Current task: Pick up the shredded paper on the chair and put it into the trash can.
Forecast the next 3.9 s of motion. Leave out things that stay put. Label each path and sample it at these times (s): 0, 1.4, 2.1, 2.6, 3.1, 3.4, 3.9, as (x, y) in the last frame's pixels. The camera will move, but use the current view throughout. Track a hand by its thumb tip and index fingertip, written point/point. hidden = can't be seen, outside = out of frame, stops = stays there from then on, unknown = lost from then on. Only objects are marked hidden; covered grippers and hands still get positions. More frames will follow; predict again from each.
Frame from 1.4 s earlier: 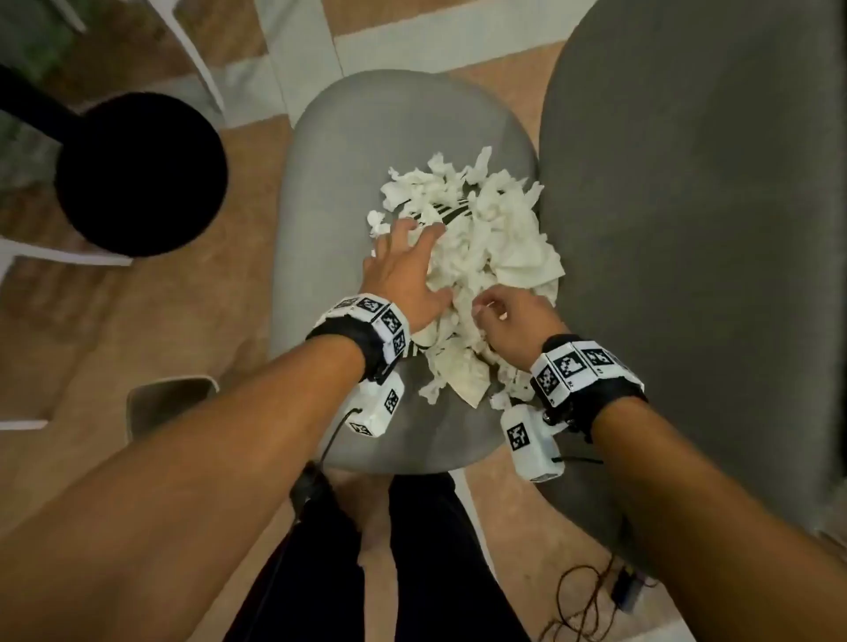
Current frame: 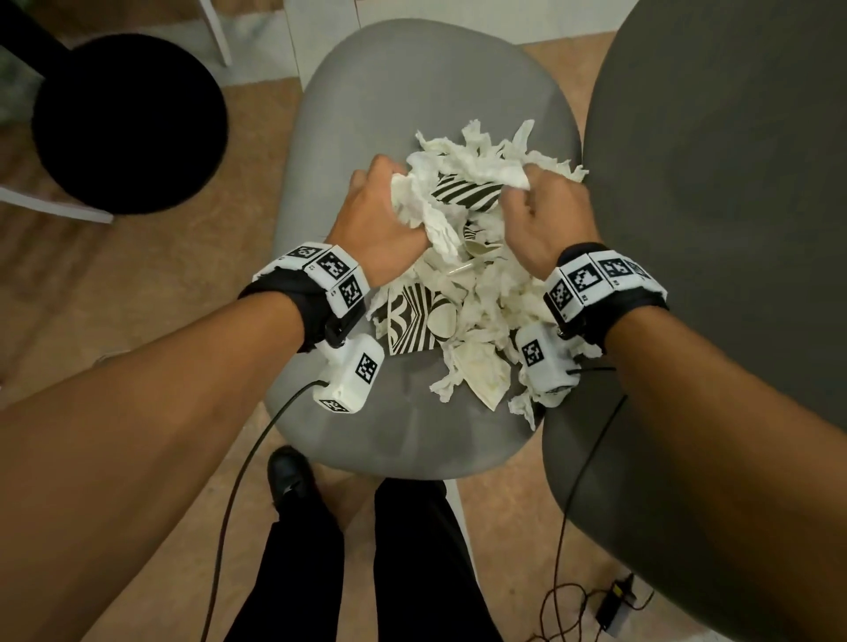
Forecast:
bunch of shredded white paper: (423, 205) (191, 323) (94, 423) (73, 424) hidden hidden hidden
bunch of shredded white paper: (500, 169) (298, 348) (132, 406) hidden hidden hidden hidden
left hand: (437, 223)/(407, 189) (223, 299)/(217, 324) (99, 424)/(93, 413) (83, 352)/(96, 343) (436, 282)/(443, 228) (394, 240)/(414, 241) (402, 263)/(399, 258)
right hand: (518, 183)/(514, 194) (247, 284)/(269, 301) (114, 422)/(136, 384) (127, 357)/(117, 363) (491, 259)/(483, 255) (552, 264)/(565, 225) (565, 234)/(567, 215)

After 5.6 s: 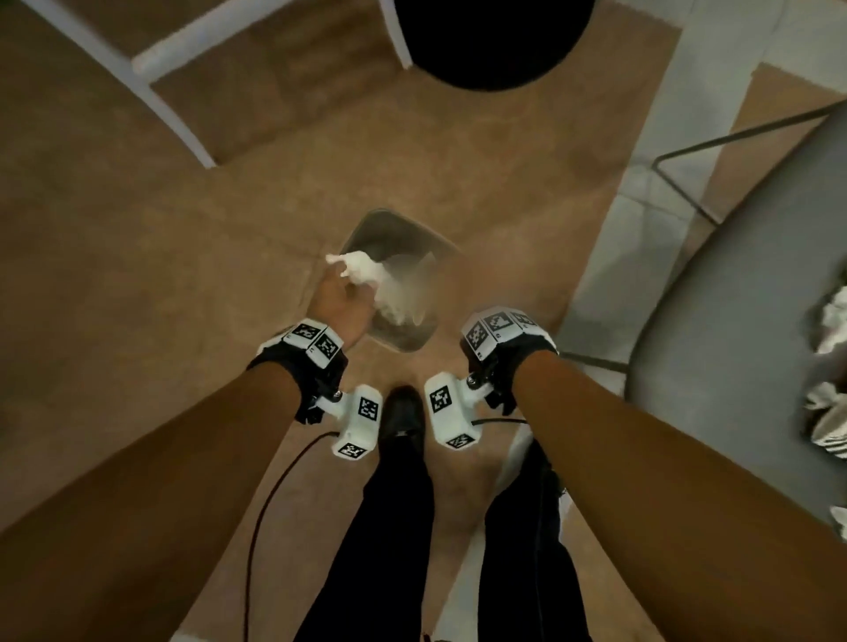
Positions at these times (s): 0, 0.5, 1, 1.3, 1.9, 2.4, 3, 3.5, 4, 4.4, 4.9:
zebra-striped paper cup: (831, 428) (831, 428) outside (809, 434) (758, 348) (397, 294) hidden hidden hidden hidden hidden
flattened orange paper cup: outside outside outside outside outside (486, 296) (475, 299) (468, 301) stops
left hand: (373, 287)/(363, 271) (497, 274)/(502, 281) outside outside (808, 344)/(815, 296) (387, 287)/(366, 266) (438, 265)/(446, 263) outside outside outside outside
right hand: (434, 276)/(433, 283) (608, 288)/(592, 291) outside outside outside (495, 273)/(511, 265) (524, 287)/(512, 282) outside outside outside outside

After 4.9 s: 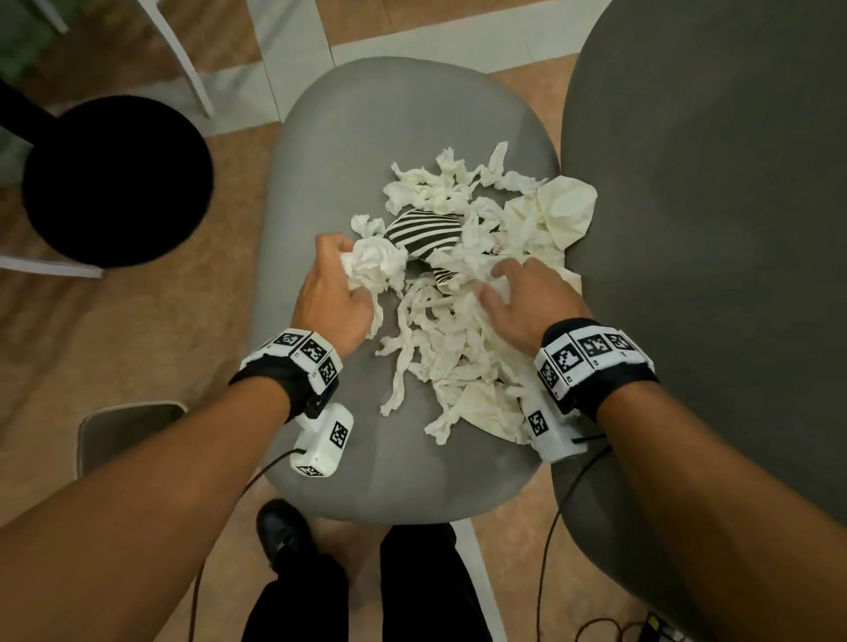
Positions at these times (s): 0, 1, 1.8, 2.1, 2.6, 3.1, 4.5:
zebra-striped paper cup: (425, 232) (425, 232) (425, 232) (425, 232) (425, 232) (425, 232) (365, 234)
bunch of shredded white paper: (375, 266) (248, 376) (84, 479) (103, 472) hidden hidden hidden
bunch of shredded white paper: (484, 274) (293, 306) (117, 466) (141, 462) hidden hidden hidden
bunch of shredded white paper: hidden hidden hidden hidden (305, 312) (354, 278) (321, 354)
left hand: (353, 293)/(353, 255) (219, 360)/(208, 394) (88, 502)/(99, 471) (92, 490)/(107, 473) (151, 416)/(162, 405) (375, 331)/(391, 294) (301, 342)/(306, 342)
right hand: (481, 289)/(496, 269) (279, 310)/(309, 364) (87, 474)/(109, 460) (138, 450)/(141, 434) (206, 369)/(183, 378) (443, 273)/(428, 272) (389, 232)/(387, 221)

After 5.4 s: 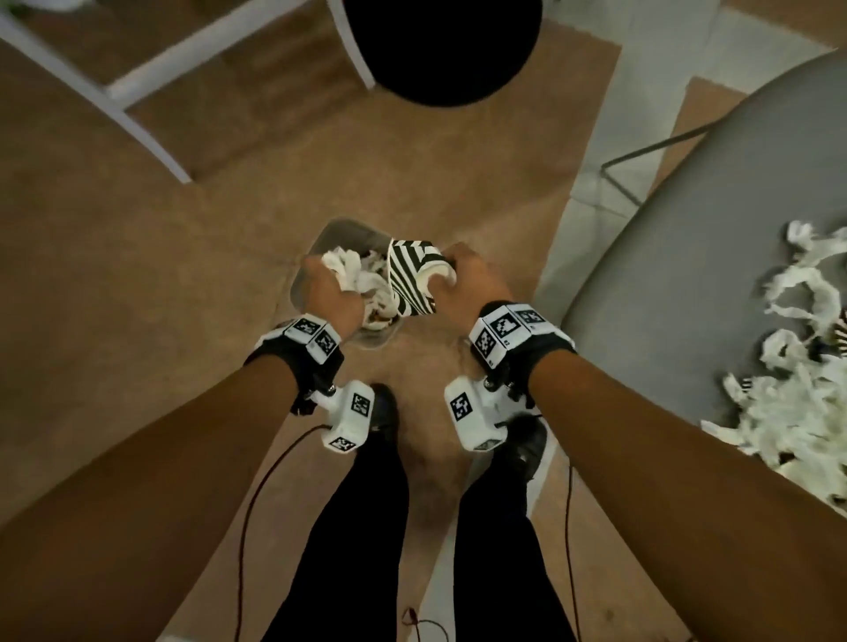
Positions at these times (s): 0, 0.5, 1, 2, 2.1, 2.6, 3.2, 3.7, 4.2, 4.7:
zebra-striped paper cup: (418, 277) (380, 272) hidden hidden hidden hidden hidden hidden hidden hidden
zebra-striped paper cup: hidden hidden outside outside outside outside (787, 285) (376, 265) hidden hidden
crushed white paper cup: outside outside outside hidden hidden hidden outside (460, 224) hidden hidden
left hand: (370, 271)/(342, 263) (365, 291)/(370, 285) (742, 294)/(760, 295) (843, 343)/(827, 327) (839, 361)/(844, 307) outside/(842, 351) (785, 265)/(787, 252) (343, 250)/(340, 247) (333, 301)/(343, 297) (672, 286)/(689, 286)
right hand: (436, 273)/(438, 263) (452, 290)/(446, 292) (830, 346)/(808, 346) outside outside outside outside (449, 242)/(471, 194) (430, 282)/(421, 276) (811, 318)/(789, 300)

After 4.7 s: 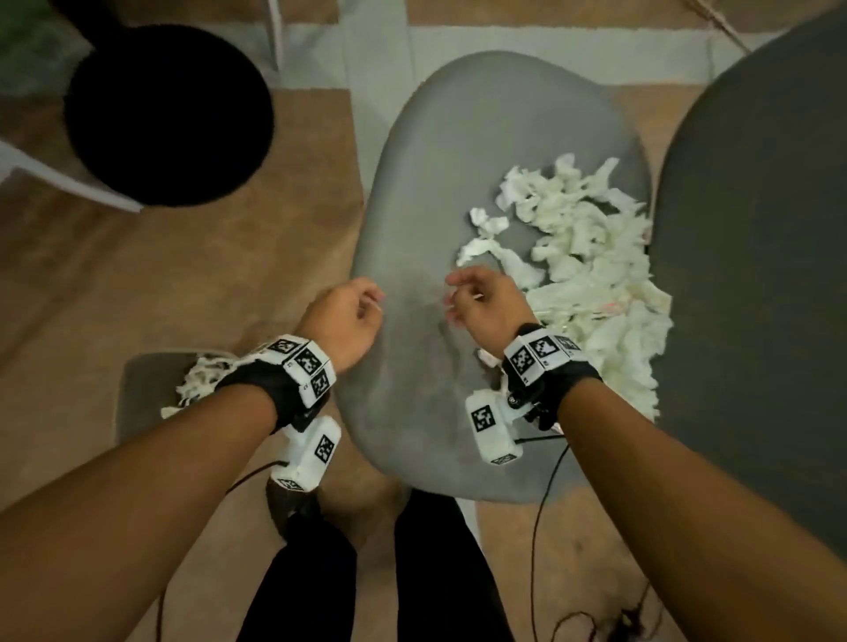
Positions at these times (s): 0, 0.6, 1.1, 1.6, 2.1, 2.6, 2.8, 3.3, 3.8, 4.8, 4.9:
white plastic fork: hidden (483, 331) (483, 331) (483, 331) (483, 331) (483, 331) (483, 331) (483, 331) (483, 331) (483, 331) (504, 310)
bunch of shredded white paper: hidden (530, 288) (504, 283) (494, 261) (496, 270) (455, 310) (428, 326) (174, 381) (155, 405) hidden hidden
bunch of shredded white paper: hidden (596, 290) (615, 268) (597, 285) (593, 273) (565, 285) (553, 283) (213, 365) (175, 402) hidden hidden
left hand: (375, 309)/(386, 304) (493, 299)/(511, 297) (497, 290)/(504, 280) (505, 264)/(505, 256) (508, 277)/(506, 261) (472, 263)/(450, 307) (428, 268)/(412, 310) (182, 392)/(175, 385) (159, 432)/(126, 408) (500, 338)/(472, 332) (488, 336)/(472, 336)
right hand: (460, 294)/(443, 288) (596, 348)/(603, 299) (641, 262)/(643, 282) (624, 253)/(602, 256) (583, 267)/(579, 278) (553, 257)/(561, 315) (509, 258)/(523, 318) (195, 394)/(208, 373) (183, 425)/(189, 404) (550, 314)/(536, 307) (545, 318)/(530, 308)

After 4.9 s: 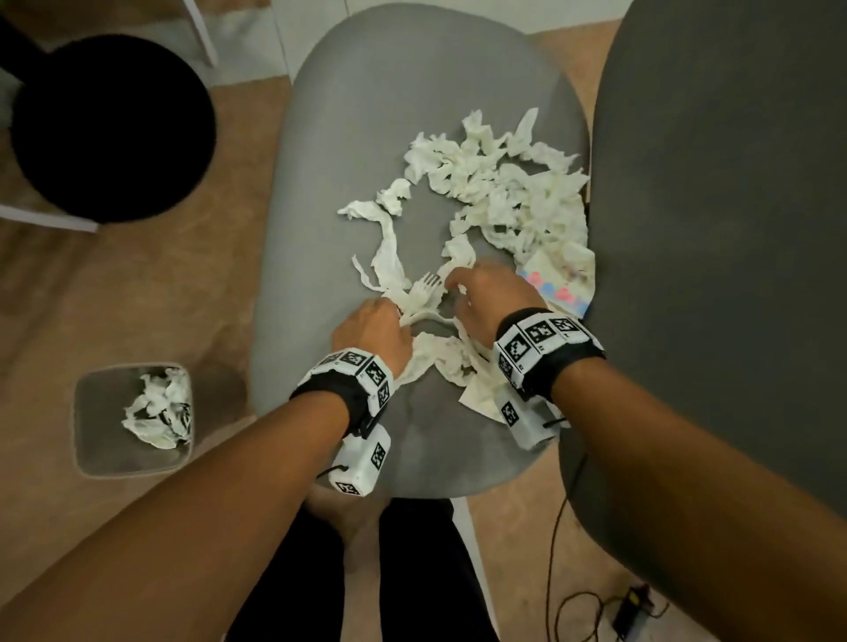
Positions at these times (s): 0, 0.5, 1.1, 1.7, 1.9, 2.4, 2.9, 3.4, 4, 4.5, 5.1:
white plastic fork: (418, 294) (384, 276) (364, 315) (124, 362) (73, 416) hidden hidden hidden hidden hidden hidden
white plastic fork: (431, 318) (432, 321) (402, 251) (175, 369) (122, 406) hidden hidden hidden hidden hidden hidden
crumpled white paper strip: (431, 356) (431, 356) (391, 348) (185, 394) (138, 437) hidden hidden hidden hidden hidden hidden
bunch of shredded white paper: hidden (386, 260) (386, 260) (386, 260) (386, 260) (386, 260) (386, 260) (411, 259) (370, 263) (402, 212) (299, 315)
bunch of shredded white paper: (457, 159) (457, 159) (457, 159) (457, 159) (457, 159) (457, 159) (457, 159) (457, 159) (448, 187) (439, 226) (350, 237)
left hand: (408, 322)/(394, 324) (374, 302)/(363, 304) (370, 353)/(347, 346) (151, 404)/(152, 395) (105, 455)/(106, 449) (83, 450)/(87, 439) (261, 295)/(274, 292) (388, 286)/(407, 286) (379, 266)/(364, 256) (389, 242)/(404, 216) (288, 304)/(286, 337)
right hand: (463, 298)/(450, 288) (455, 322)/(447, 315) (413, 269)/(421, 270) (199, 394)/(196, 385) (153, 423)/(156, 425) (137, 430)/(152, 434) (295, 297)/(282, 300) (486, 221)/(483, 200) (441, 198)/(459, 201) (446, 221)/(446, 209) (324, 231)/(342, 264)

